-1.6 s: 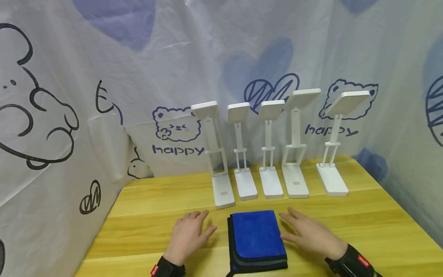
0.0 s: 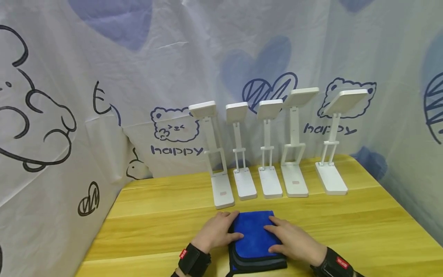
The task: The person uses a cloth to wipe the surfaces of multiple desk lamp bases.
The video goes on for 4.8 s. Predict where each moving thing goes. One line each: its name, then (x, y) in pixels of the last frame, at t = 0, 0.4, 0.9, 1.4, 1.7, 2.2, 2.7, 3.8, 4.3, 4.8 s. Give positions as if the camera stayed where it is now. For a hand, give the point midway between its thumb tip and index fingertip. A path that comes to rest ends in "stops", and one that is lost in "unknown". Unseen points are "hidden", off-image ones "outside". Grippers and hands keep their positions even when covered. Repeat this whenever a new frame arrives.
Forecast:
blue cloth with dark trim: (255, 239) (254, 239) (242, 239) (236, 235) (237, 233) (239, 234) (244, 230) (207, 222) (196, 217) (195, 217)
left hand: (239, 218) (238, 219) (229, 221) (221, 220) (220, 220) (235, 230) (237, 225) (198, 219) (187, 215) (186, 216)
right hand: (262, 234) (259, 232) (248, 232) (245, 239) (242, 227) (244, 227) (241, 222) (225, 208) (216, 206) (211, 201)

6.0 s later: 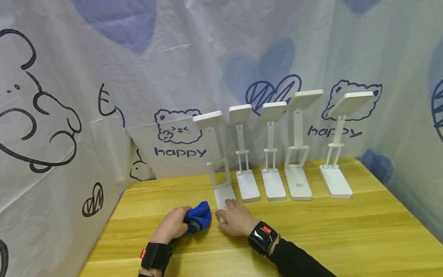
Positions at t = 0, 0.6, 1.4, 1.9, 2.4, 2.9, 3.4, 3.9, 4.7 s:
blue cloth with dark trim: (198, 218) (198, 219) (199, 218) (199, 218) (199, 219) (199, 218) (201, 217) (204, 218) (233, 213)
white folding lamp with wide stem: (216, 158) (216, 158) (215, 164) (219, 167) (226, 173) (236, 174) (248, 173) stops
left hand: (191, 216) (189, 216) (191, 215) (191, 216) (191, 215) (192, 213) (195, 211) (199, 212) (227, 205)
right hand: (217, 214) (219, 173) (222, 164) (225, 167) (231, 174) (241, 176) (252, 176) (251, 189) (252, 191)

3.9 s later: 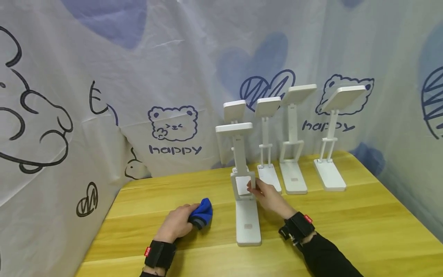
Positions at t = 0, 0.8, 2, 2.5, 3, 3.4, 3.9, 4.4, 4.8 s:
blue cloth with dark trim: (201, 215) (229, 209) (249, 213) (243, 221) (244, 208) (252, 217) (249, 232) (244, 231) (245, 213)
left hand: (196, 209) (224, 201) (245, 207) (236, 212) (238, 202) (246, 210) (244, 223) (237, 222) (238, 206)

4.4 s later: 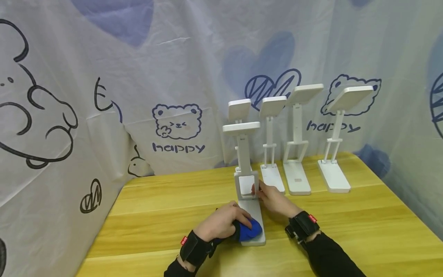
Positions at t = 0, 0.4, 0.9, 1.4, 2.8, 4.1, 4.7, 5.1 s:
blue cloth with dark trim: (247, 231) (248, 212) (250, 208) (255, 223) (249, 210) (242, 229) (249, 210) (252, 213)
left hand: (240, 222) (242, 205) (244, 202) (249, 215) (244, 205) (236, 219) (244, 204) (247, 207)

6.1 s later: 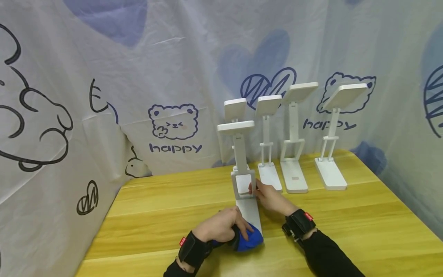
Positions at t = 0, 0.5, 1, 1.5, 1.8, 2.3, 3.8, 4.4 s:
blue cloth with dark trim: (246, 239) (243, 223) (247, 208) (252, 220) (249, 230) (235, 239) (189, 219) (188, 219)
white folding lamp with wide stem: (242, 167) (241, 167) (241, 167) (241, 167) (241, 167) (241, 168) (241, 168) (231, 170)
left hand: (237, 230) (235, 217) (242, 204) (244, 215) (240, 224) (225, 233) (186, 209) (186, 210)
right hand: (249, 187) (249, 187) (249, 186) (248, 187) (249, 187) (249, 188) (235, 226) (232, 238)

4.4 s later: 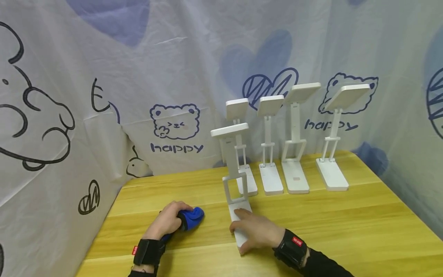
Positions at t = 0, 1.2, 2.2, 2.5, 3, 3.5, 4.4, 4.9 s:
blue cloth with dark trim: (190, 219) (191, 219) (191, 220) (191, 220) (196, 221) (208, 225) (213, 226) (213, 226)
white folding lamp with wide stem: (233, 170) (214, 156) (209, 146) stops
left hand: (187, 209) (188, 210) (188, 211) (189, 211) (194, 212) (204, 215) (208, 216) (208, 216)
right hand: (233, 238) (217, 214) (216, 197) (217, 194) (218, 192) (217, 190) (234, 179) (235, 185)

